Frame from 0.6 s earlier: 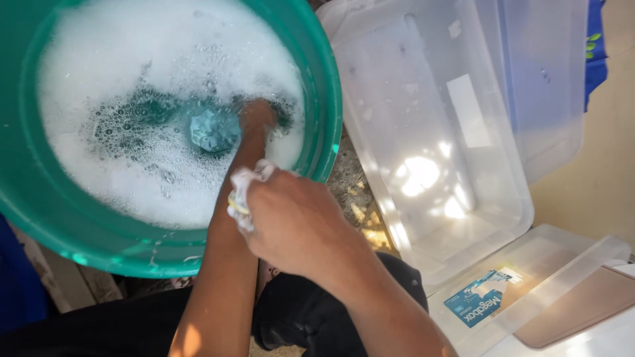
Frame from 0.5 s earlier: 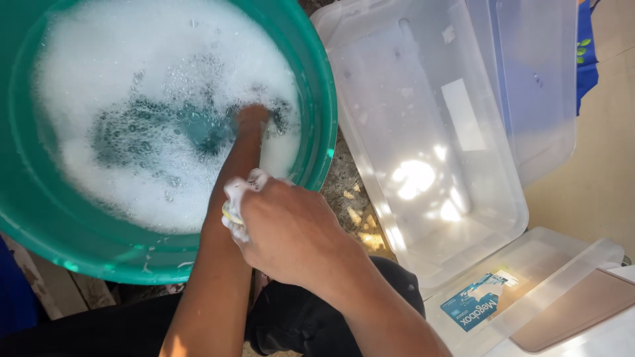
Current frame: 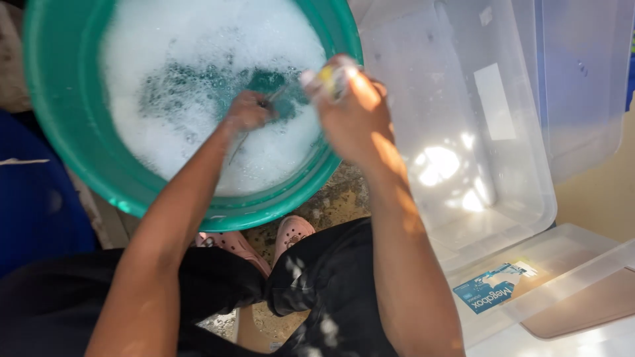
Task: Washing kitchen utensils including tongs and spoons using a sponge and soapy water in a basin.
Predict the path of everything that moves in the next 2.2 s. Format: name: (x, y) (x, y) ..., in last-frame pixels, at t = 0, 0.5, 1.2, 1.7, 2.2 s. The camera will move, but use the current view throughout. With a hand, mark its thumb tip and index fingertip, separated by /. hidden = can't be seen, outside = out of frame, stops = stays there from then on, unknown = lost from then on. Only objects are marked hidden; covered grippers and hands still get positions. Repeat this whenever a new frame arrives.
yellow soapy sponge: (326, 78) (329, 67) (334, 95) (254, 121) hidden
large metal serving spoon: (268, 102) (207, 119) (186, 59) (240, 102) (185, 106)
left hand: (275, 109)/(272, 95) (182, 145)/(194, 156) (200, 117)/(209, 123) (225, 154)/(228, 150) (197, 135)/(243, 139)
right hand: (307, 72)/(320, 82) (297, 60)/(311, 54) (378, 26)/(365, 54) (214, 101)/(246, 97) (243, 127)/(228, 126)

